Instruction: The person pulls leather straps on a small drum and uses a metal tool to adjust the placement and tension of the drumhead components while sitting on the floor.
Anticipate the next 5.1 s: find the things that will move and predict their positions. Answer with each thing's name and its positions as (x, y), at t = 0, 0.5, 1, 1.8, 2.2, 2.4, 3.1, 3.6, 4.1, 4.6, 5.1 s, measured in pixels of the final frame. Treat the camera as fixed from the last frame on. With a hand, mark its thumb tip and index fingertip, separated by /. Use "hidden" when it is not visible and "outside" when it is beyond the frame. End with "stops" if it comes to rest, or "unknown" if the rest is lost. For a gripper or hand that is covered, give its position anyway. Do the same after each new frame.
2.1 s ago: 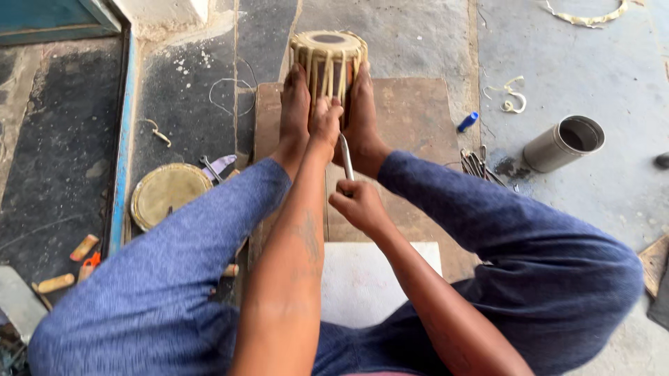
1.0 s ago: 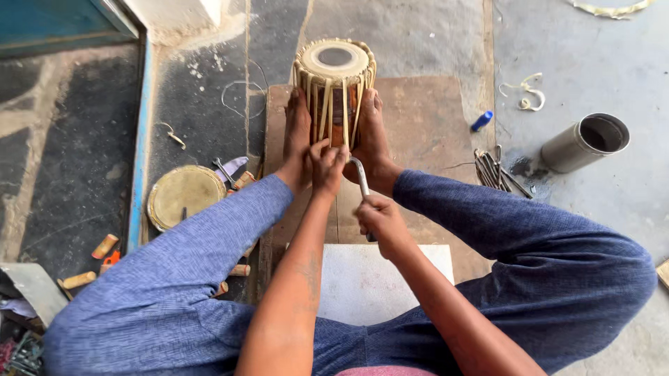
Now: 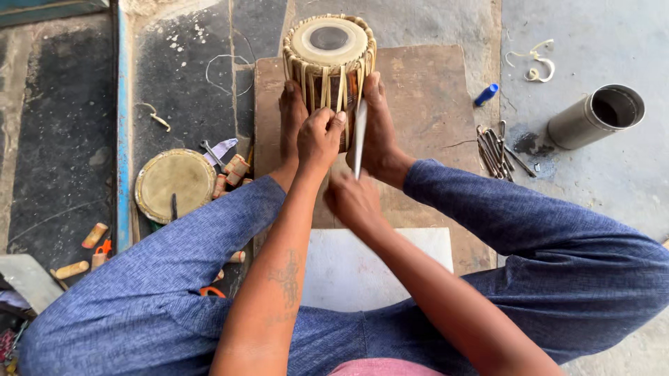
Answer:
small laced tabla drum: (328, 68) (331, 74) (338, 81) (333, 67) (334, 61) (335, 61) (344, 62) (327, 75) (329, 70) (323, 62) (328, 61)
metal hammer with hooked handle: (359, 151) (374, 196) (371, 200) (358, 179) (357, 170) (357, 169) (369, 162) (364, 191) (360, 172) (371, 180) (360, 172)
left hand: (343, 113)/(334, 124) (344, 100)/(336, 115) (344, 101)/(305, 44) (342, 86)/(349, 99) (355, 86)/(344, 89) (347, 87)/(343, 89) (339, 89)/(347, 98) (350, 135)/(349, 153) (349, 114)/(338, 126) (330, 90)/(323, 105) (339, 79)/(347, 98)
right hand: (332, 193)/(338, 192) (359, 220)/(374, 228) (353, 239)/(372, 244) (336, 211)/(348, 216) (340, 192)/(355, 202) (343, 196)/(361, 205) (354, 186)/(371, 192) (360, 210)/(364, 219) (342, 203)/(353, 206) (356, 208)/(372, 214) (344, 213)/(361, 216)

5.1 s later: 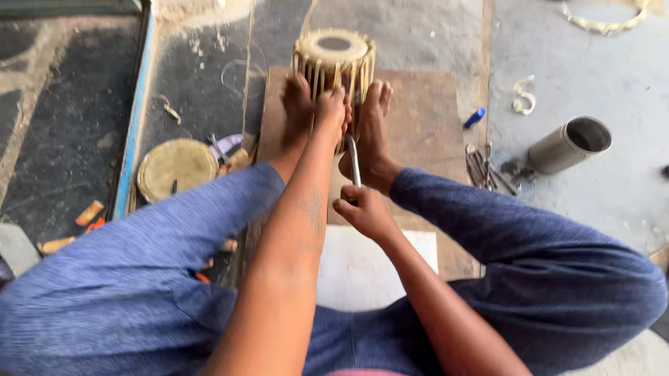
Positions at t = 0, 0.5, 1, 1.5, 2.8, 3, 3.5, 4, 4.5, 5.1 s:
small laced tabla drum: (333, 71) (340, 65) (344, 71) (342, 89) (341, 81) (341, 72) (338, 62) (341, 82) (335, 78) (332, 78)
metal hammer with hooked handle: (355, 170) (357, 158) (362, 145) (368, 184) (362, 168) (360, 171) (357, 159) (361, 135) (363, 180) (358, 187)
left hand: (342, 88)/(348, 106) (347, 89)/(347, 93) (339, 84)/(346, 101) (350, 118)/(343, 129) (350, 110)/(338, 119) (363, 84)/(360, 102) (353, 83)/(356, 88) (330, 84)/(342, 97) (344, 122)/(342, 123) (358, 139)/(354, 144)
right hand: (338, 207)/(354, 211) (343, 191)/(357, 198) (341, 180)/(351, 178) (358, 186)/(362, 195) (339, 186)/(349, 189) (338, 198)/(354, 205) (342, 188)/(354, 198) (338, 175)/(347, 176) (353, 203)/(358, 214) (343, 220)/(358, 227)

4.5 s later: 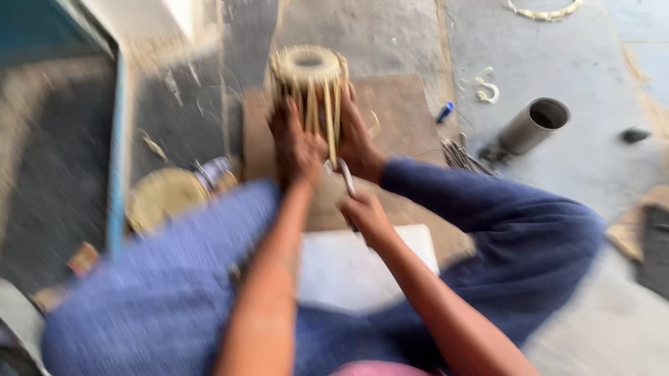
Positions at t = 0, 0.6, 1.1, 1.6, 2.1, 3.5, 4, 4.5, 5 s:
small laced tabla drum: (310, 96) (309, 96) (314, 98) (313, 91) (311, 83) (320, 95) (317, 90) (303, 76) (312, 84)
metal hammer with hooked handle: (349, 188) (347, 197) (353, 184) (340, 185) (338, 171) (356, 195) (343, 136) (339, 170) (338, 167)
left hand: (323, 136)/(321, 138) (340, 150)/(336, 156) (320, 128)/(317, 134) (323, 106)/(327, 121) (322, 109)/(318, 108) (344, 156)/(342, 168) (328, 131)/(322, 137) (317, 84)/(325, 102) (324, 97)/(327, 102)
right hand: (342, 211)/(348, 221) (335, 228)/(350, 233) (333, 215)/(342, 216) (326, 213)/(337, 215) (328, 201)/(342, 208) (351, 207)/(356, 215) (316, 178)/(322, 176) (325, 200)/(342, 206) (329, 193)/(344, 201)

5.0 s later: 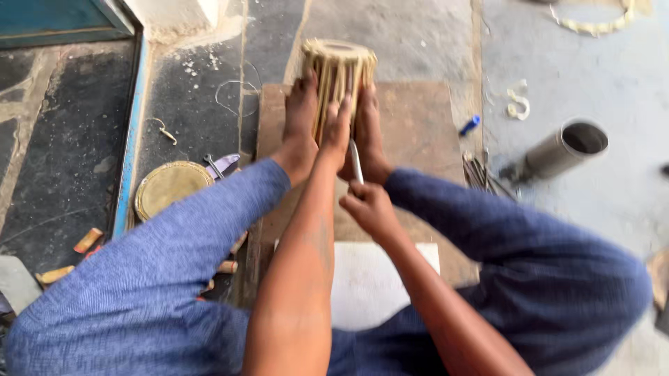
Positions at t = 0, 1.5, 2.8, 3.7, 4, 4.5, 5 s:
metal hammer with hooked handle: (358, 170) (353, 192) (350, 179) (352, 244) stops
leather lacing strap end: (406, 153) (406, 153) (406, 153) (343, 176) (340, 144) (349, 152) (351, 156)
left hand: (348, 96)/(351, 101) (357, 139)/(353, 143) (335, 90)/(342, 102) (340, 90)/(342, 95) (341, 91)/(343, 100) (345, 89)/(343, 95) (352, 106)/(347, 102)
right hand: (345, 198)/(361, 207) (332, 223)/(345, 228) (336, 211)/(349, 213) (348, 154)/(341, 158) (341, 152)/(331, 162) (353, 162)/(354, 184) (351, 159)/(353, 181)

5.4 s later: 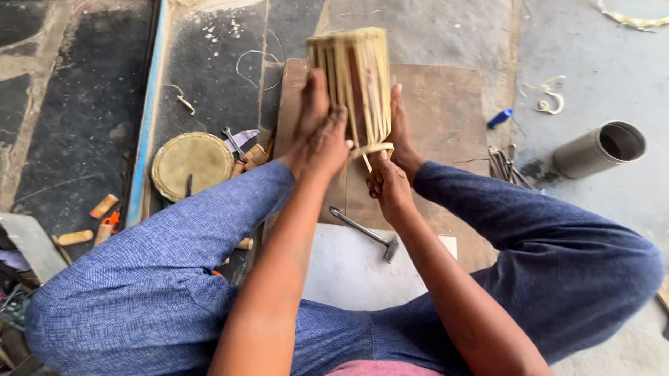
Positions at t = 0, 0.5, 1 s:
small laced tabla drum: (353, 89) (354, 104) (345, 98)
leather lacing strap end: (374, 149) (364, 203) (339, 208)
left hand: (352, 136)/(343, 104) (363, 161)/(361, 164) (331, 227)/(327, 229)
right hand: (382, 159)/(378, 176) (359, 201)/(355, 201) (357, 155)/(350, 157)

